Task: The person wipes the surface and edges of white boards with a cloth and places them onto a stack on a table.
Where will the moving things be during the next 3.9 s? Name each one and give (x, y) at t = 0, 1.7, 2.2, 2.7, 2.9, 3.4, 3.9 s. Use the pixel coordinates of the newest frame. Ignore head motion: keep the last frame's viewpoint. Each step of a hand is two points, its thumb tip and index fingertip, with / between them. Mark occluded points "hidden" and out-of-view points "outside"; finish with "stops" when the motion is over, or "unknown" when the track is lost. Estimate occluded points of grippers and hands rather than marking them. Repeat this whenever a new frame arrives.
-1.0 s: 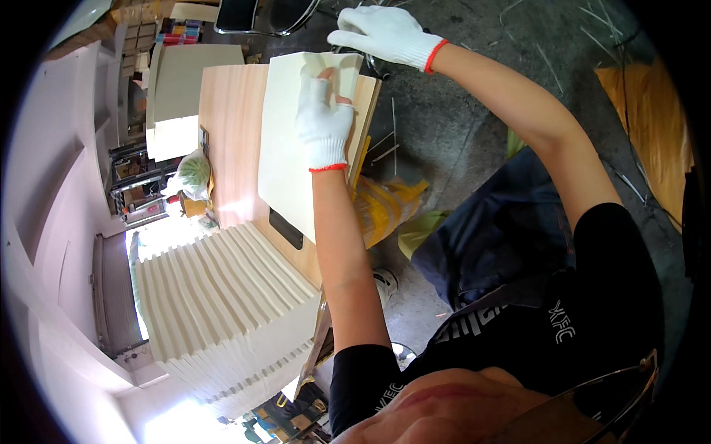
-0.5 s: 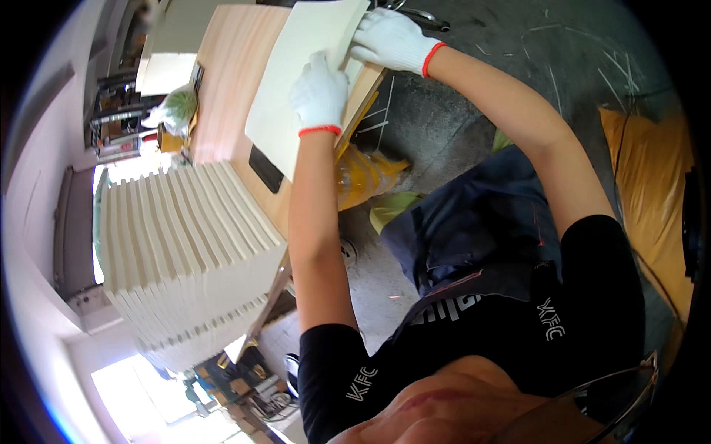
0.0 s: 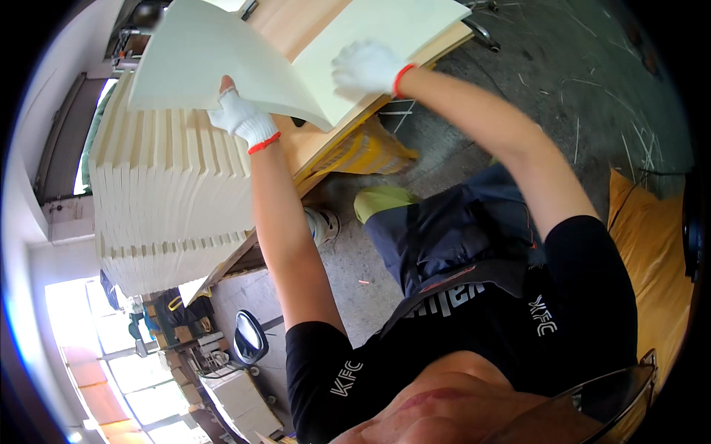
bundle of white boards: (217, 61) outside (103, 162) (106, 179) stops

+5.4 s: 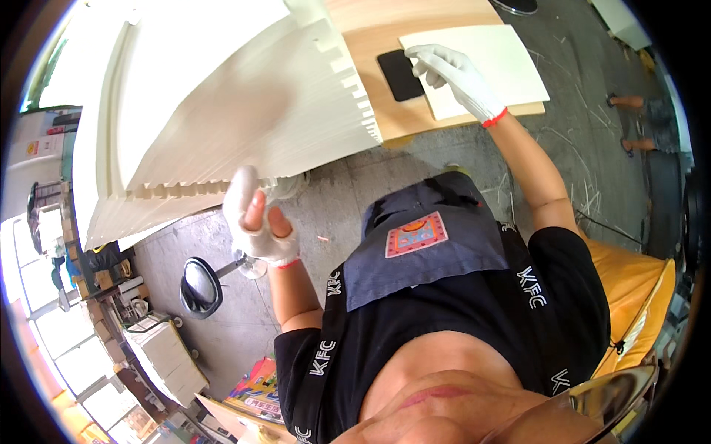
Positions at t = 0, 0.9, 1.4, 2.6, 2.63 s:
black smartphone: (400, 74) (374, 90) (416, 129) (212, 290) (208, 289)
left hand: (268, 210)/(248, 187) (431, 148)/(432, 134) (434, 166)/(433, 154) (218, 300)/(223, 295) (214, 299)/(219, 295)
right hand: (422, 53)/(407, 50) (367, 93)/(384, 92) (412, 126)/(418, 136) (206, 292)/(224, 289) (202, 292)/(219, 289)

